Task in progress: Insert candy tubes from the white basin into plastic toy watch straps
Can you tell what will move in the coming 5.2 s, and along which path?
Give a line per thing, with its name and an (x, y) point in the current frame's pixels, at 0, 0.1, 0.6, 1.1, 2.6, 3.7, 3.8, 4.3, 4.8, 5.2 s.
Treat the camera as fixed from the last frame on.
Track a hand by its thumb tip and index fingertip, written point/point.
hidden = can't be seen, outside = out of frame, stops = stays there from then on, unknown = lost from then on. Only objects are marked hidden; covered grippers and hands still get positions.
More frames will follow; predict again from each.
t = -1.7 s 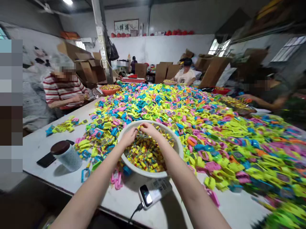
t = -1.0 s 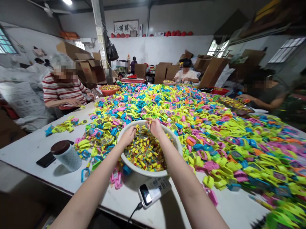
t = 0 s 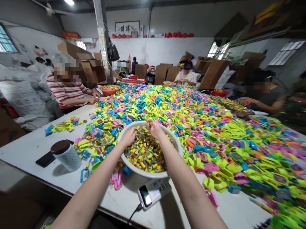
left hand: (137, 131)/(138, 132) (137, 131)/(138, 133) (138, 131)/(138, 133) (136, 131)/(134, 128) (134, 130)/(134, 127) (133, 131)/(133, 128) (133, 132)/(133, 128) (135, 129)/(134, 131) stops
right hand: (150, 123)/(148, 122) (150, 124)/(149, 122) (150, 125)/(149, 122) (145, 128)/(143, 123) (137, 125)/(137, 128) (151, 121)/(150, 120) (154, 121)/(153, 120) (163, 124)/(162, 124) (166, 125)/(165, 125) (167, 125)/(165, 125)

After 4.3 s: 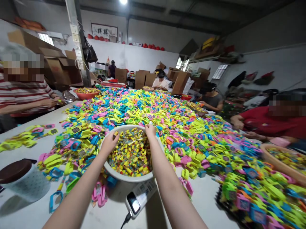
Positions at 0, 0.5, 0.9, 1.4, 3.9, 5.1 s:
right hand: (146, 126)/(144, 127) (148, 127)/(147, 127) (149, 127)/(147, 127) (149, 128)/(150, 129) (161, 128)/(162, 130) (122, 131)/(120, 130)

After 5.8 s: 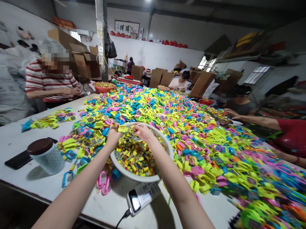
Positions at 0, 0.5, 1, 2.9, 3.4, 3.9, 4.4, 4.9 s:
yellow toy watch strap: (123, 129) (124, 130) (125, 130) outside outside outside (91, 195) (91, 198)
candy tube with yellow cap: hidden hidden hidden outside outside (126, 227) hidden hidden
candy tube with yellow cap: hidden hidden hidden hidden (108, 216) (108, 224) (104, 227) outside
right hand: (134, 126)/(134, 125) (135, 122)/(132, 123) (133, 124)/(131, 124) outside outside/(128, 225) outside/(123, 215) outside/(125, 224) outside

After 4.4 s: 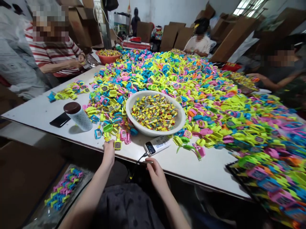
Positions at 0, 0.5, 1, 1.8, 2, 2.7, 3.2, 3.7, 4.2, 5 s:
yellow toy watch strap: (178, 141) (178, 141) (178, 140) (144, 164) (136, 161) (139, 167) (140, 169) (140, 169) (134, 166) (135, 170)
candy tube with yellow cap: (133, 158) (130, 160) (137, 165) (150, 177) (150, 166) (150, 166) (151, 168) (151, 167) (148, 164) (147, 170)
left hand: (113, 139)/(110, 138) (131, 158)/(130, 157) (137, 169)/(138, 160) (146, 166)/(147, 156) (139, 158)/(138, 158) (147, 170)/(144, 164) (148, 173)/(144, 169) (147, 175)/(144, 168) (140, 168)/(137, 163) (139, 174)/(140, 163)
right hand: (148, 163)/(146, 159) (135, 174)/(135, 160) (173, 144)/(174, 142) (154, 178)/(152, 174) (151, 170)/(149, 165) (151, 163)/(149, 162) (153, 165)/(150, 167) (151, 168)/(150, 166) (142, 164)/(146, 163) (155, 179)/(140, 171)

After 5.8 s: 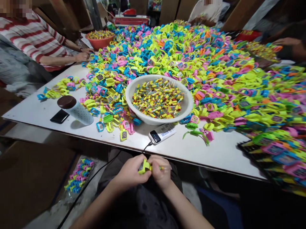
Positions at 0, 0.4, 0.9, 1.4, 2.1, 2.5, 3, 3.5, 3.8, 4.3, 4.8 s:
yellow toy watch strap: (144, 167) (143, 159) (142, 161) (135, 151) (135, 156) (135, 158) (135, 161) (137, 159) (137, 157) (136, 158) (135, 160)
candy tube with yellow cap: (156, 168) (158, 160) (160, 160) (154, 165) (148, 155) (148, 155) (150, 160) (150, 157) (149, 156) (149, 156) (150, 158)
left hand: (148, 171)/(144, 168) (148, 162)/(147, 153) (149, 165)/(140, 161) (141, 154)/(135, 154) (141, 160)/(141, 152) (143, 160)/(141, 154) (143, 163)/(141, 157) (147, 165)/(143, 156) (149, 163)/(144, 154) (149, 164)/(144, 155) (146, 165)/(141, 157)
right hand: (152, 160)/(147, 169) (154, 154)/(156, 161) (172, 156)/(158, 165) (152, 151)/(155, 165) (148, 154)/(145, 155) (147, 154)/(145, 152) (148, 160)/(147, 157) (151, 155)/(146, 153) (153, 152)/(149, 154) (152, 155)/(146, 154) (149, 159)/(147, 157)

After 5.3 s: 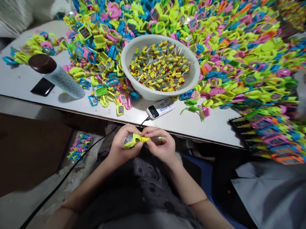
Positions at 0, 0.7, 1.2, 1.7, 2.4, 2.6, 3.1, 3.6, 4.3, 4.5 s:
yellow toy watch strap: (132, 140) (140, 143) (141, 146) (124, 130) (110, 104) (115, 101) (118, 106) stops
yellow toy watch strap: hidden hidden hidden hidden hidden hidden hidden hidden (157, 123) (147, 123)
candy tube with yellow cap: (153, 139) (162, 147) (164, 146) (136, 130) hidden hidden hidden hidden hidden hidden
candy tube with yellow cap: hidden hidden hidden hidden hidden hidden (188, 73) (180, 102) (166, 129) (156, 128)
left hand: (143, 141)/(139, 135) (149, 148)/(145, 138) (150, 149)/(147, 145) (131, 128)/(128, 126) (115, 110)/(109, 101) (121, 106)/(115, 97) (121, 135)/(121, 123) (129, 142)/(134, 135) (152, 129)/(150, 116) (149, 123)/(148, 118)
right hand: (146, 140)/(146, 137) (157, 143)/(145, 145) (157, 137)/(149, 150) (131, 134)/(126, 131) (144, 80)/(143, 80) (143, 82)/(144, 80) (185, 76)/(188, 71) (182, 105)/(179, 97) (166, 133)/(162, 123) (155, 131)/(152, 121)

